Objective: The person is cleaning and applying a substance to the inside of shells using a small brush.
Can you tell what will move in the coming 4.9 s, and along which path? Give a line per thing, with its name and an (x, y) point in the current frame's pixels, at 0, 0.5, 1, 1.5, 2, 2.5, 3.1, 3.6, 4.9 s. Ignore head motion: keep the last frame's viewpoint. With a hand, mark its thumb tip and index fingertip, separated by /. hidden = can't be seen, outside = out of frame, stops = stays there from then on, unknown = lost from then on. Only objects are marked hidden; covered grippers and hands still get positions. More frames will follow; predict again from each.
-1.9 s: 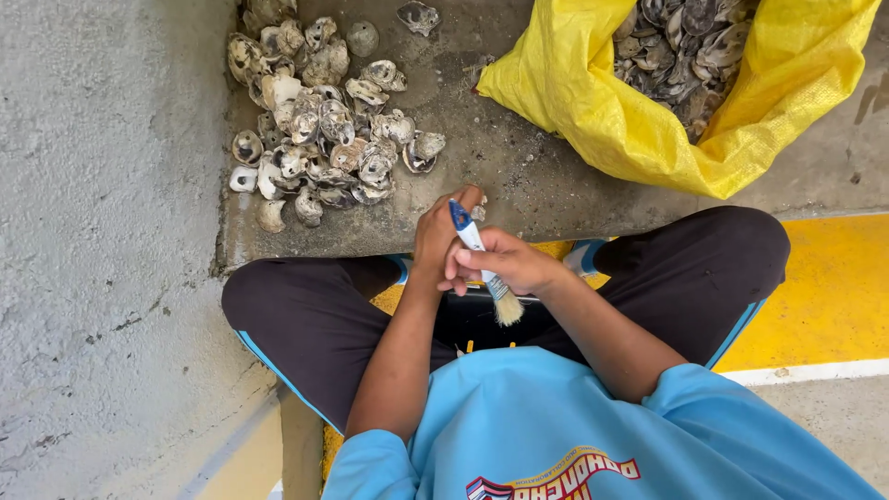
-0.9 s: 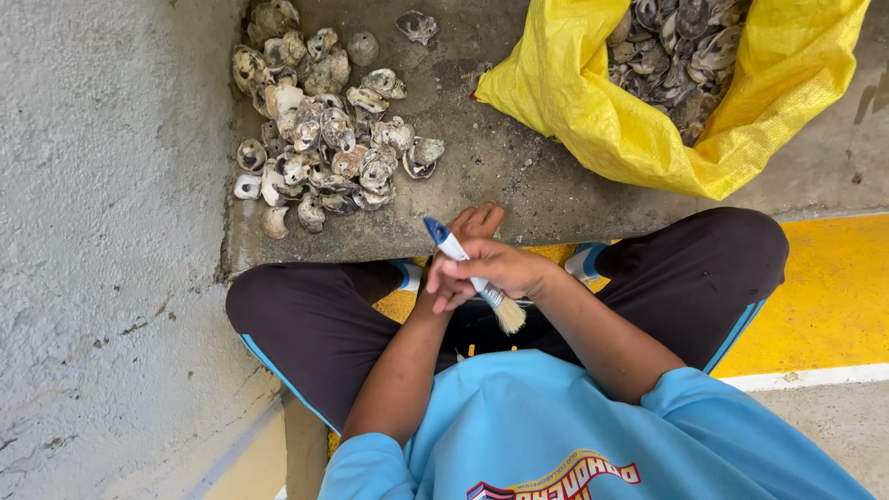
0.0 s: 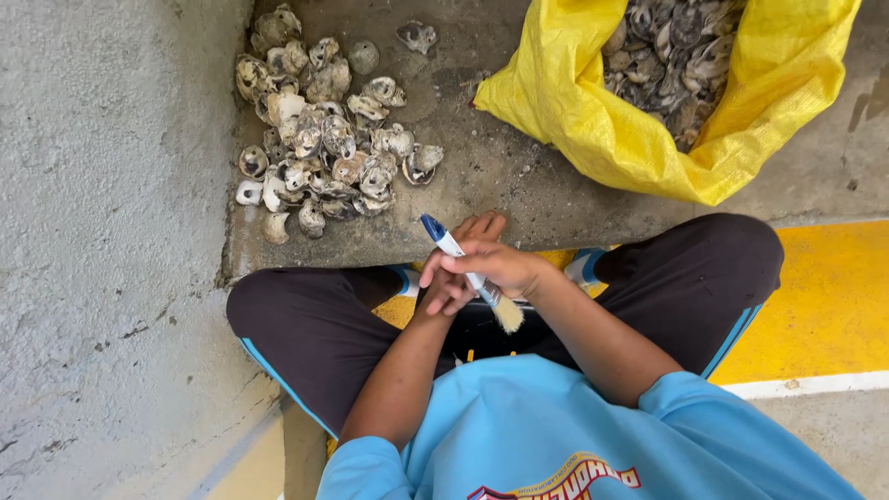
small paintbrush with white and blue handle: (472, 274) (468, 280) (454, 298) (444, 308) (443, 308) (453, 301) (515, 177) (533, 167) (523, 180)
white oyster shell with dark specks: hidden hidden hidden hidden hidden hidden (456, 197) (453, 195) (436, 195)
left hand: (500, 258)/(501, 224) (504, 254)/(502, 216) (504, 270)/(498, 217) (500, 258)/(499, 219) (486, 240)/(498, 224) (482, 232)/(489, 215) (459, 203)/(453, 190) (448, 203)/(445, 191) (450, 191)/(435, 182)
right hand: (441, 260)/(423, 287) (437, 266)/(420, 292) (424, 285)/(409, 309) (416, 295)/(402, 318) (413, 299)/(400, 322) (428, 287)/(412, 307) (516, 172)/(508, 177) (517, 168)/(514, 165) (519, 184)/(515, 176)

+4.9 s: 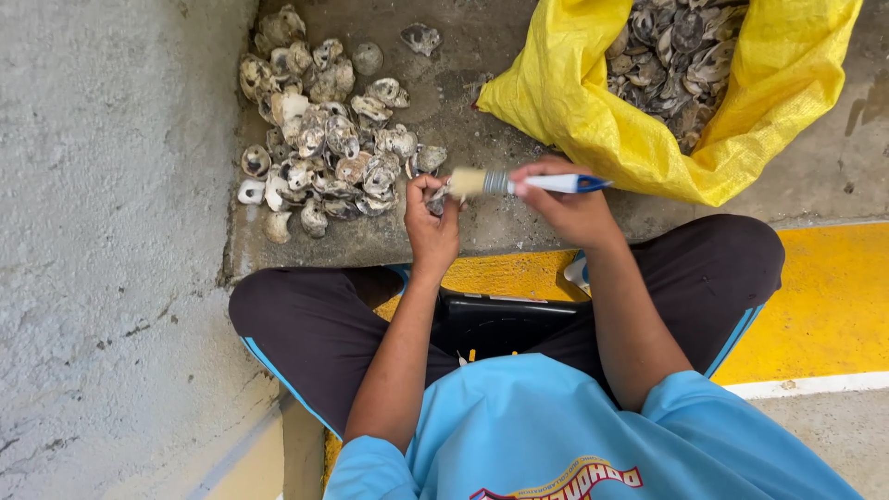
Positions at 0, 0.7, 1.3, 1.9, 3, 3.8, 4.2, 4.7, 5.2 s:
small paintbrush with white and blue handle: (529, 183) (502, 208) (487, 224) (516, 185) (519, 163) (510, 187) (549, 190) (556, 192) (525, 201)
white oyster shell with dark specks: (440, 197) (444, 191) (444, 187) (441, 189) (460, 200) (458, 202) (463, 202) (463, 200) (459, 206)
left hand: (455, 194)/(441, 184) (421, 186)/(437, 173) (423, 185)/(428, 170) (418, 186)/(425, 169) (449, 201)/(454, 173) stops
right hand: (525, 187)/(521, 179) (497, 213)/(495, 198) (483, 220)/(479, 210) (502, 188)/(499, 185) (482, 206)/(503, 165) (470, 211)/(482, 195) (492, 198)/(507, 187) (492, 197)/(506, 186) (476, 200)/(483, 191)

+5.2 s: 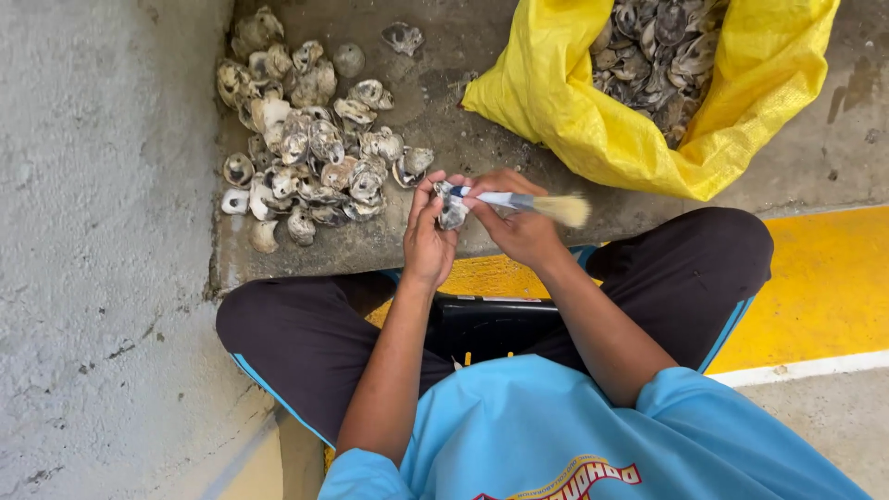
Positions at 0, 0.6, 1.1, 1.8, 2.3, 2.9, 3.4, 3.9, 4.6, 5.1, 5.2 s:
small paintbrush with white and blue handle: (517, 201) (526, 205) (511, 207) (556, 227) (533, 228) (547, 200) (505, 214) (535, 224) (521, 224) (513, 221) (529, 223)

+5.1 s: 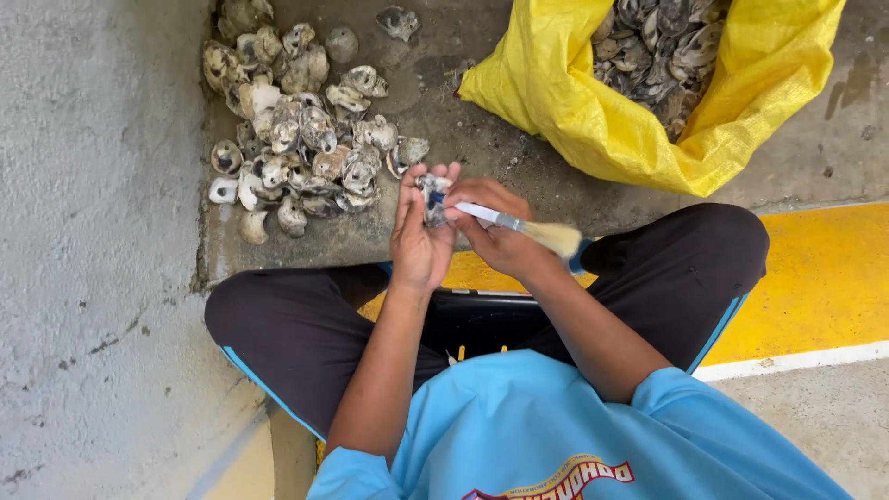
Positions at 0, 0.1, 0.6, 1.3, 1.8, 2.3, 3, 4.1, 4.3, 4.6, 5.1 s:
small paintbrush with white and blue handle: (504, 221) (520, 223) (502, 219) (553, 226) (521, 214) (513, 208) (559, 237) (544, 237) (512, 224) (588, 187) (573, 192)
left hand: (414, 194)/(424, 169) (413, 193)/(423, 168) (423, 195)/(431, 169) (431, 195)/(437, 167) (434, 201)/(436, 172) (433, 202)/(438, 174) (426, 195)/(438, 171) (420, 192)/(431, 166) (420, 191)/(431, 166) (436, 193)/(431, 170) (405, 183)/(402, 155)
right hand: (455, 215)/(461, 202) (452, 213)/(456, 200) (455, 211)/(456, 197) (467, 210)/(470, 194) (460, 209)/(459, 194) (463, 209)/(463, 191) (463, 214)/(467, 195) (460, 222)/(455, 201) (461, 215)/(453, 195) (502, 181)/(504, 159) (492, 195)/(492, 175)

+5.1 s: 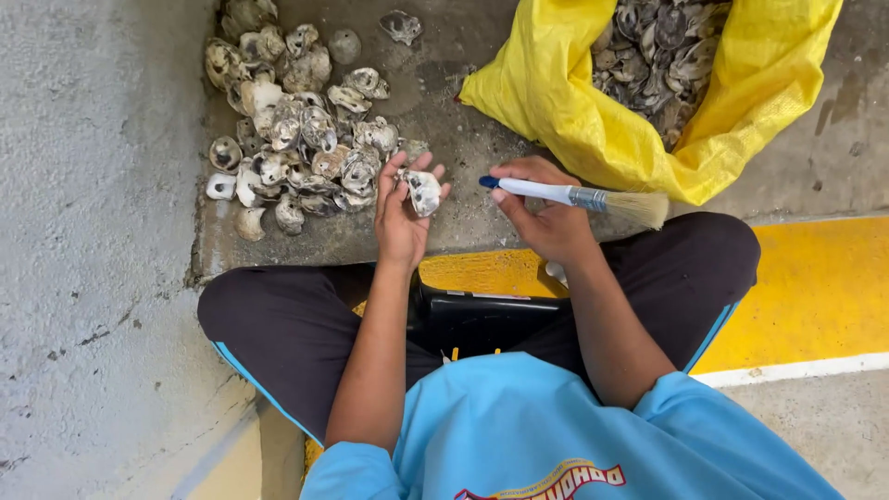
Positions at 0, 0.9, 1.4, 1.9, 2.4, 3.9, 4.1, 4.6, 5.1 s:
small paintbrush with white and blue handle: (572, 196) (522, 234) (511, 241) (548, 216) (557, 215) (510, 180) (473, 208) (481, 205) (489, 205)
white oyster shell with dark specks: (420, 192) (445, 199) (443, 201) (423, 188) (431, 208) hidden (403, 166) stops
oyster shell with dark hollow: (413, 150) (413, 150) (413, 150) (413, 150) (413, 150) (420, 165) (437, 165) (430, 164) (429, 165)
left hand: (406, 181)/(405, 153) (435, 203)/(432, 156) (438, 206)/(434, 157) (434, 194)/(420, 155) (434, 209)/(425, 175) (426, 180)/(419, 141) (431, 185)/(424, 144) stops
right hand: (493, 196)/(494, 175) (456, 225)/(451, 203) (455, 215)/(455, 193) (471, 204)/(473, 185) (482, 201)/(484, 180) (510, 216)/(507, 207) (493, 225)/(482, 230) (488, 217)/(484, 203) (496, 223)/(492, 200)

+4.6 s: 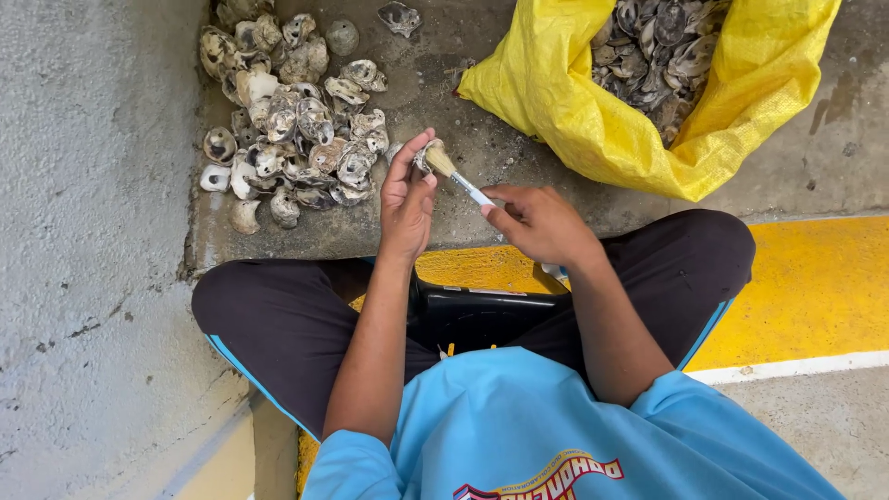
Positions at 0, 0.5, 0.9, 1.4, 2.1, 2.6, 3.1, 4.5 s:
small paintbrush with white and blue handle: (479, 199) (488, 199) (581, 165) (514, 189) (535, 194) (556, 173) (543, 190) (531, 211)
oyster shell with dark hollow: (429, 156) (428, 157) (442, 165) (454, 166) (460, 169) (463, 168) (469, 174) (461, 171)
left hand: (435, 179)/(425, 136) (432, 180)/(422, 139) (436, 174)/(432, 136) (457, 183)/(449, 144) (458, 184)/(452, 144) (463, 188)/(458, 146) (467, 188)/(464, 145) (455, 181)/(448, 143)
right hand: (487, 210)/(482, 196) (494, 217)/(491, 194) (523, 179)/(529, 163) (483, 189)/(491, 176) (483, 190)/(488, 175) (500, 181)/(506, 168) (490, 188)/(494, 174) (477, 195)/(479, 179)

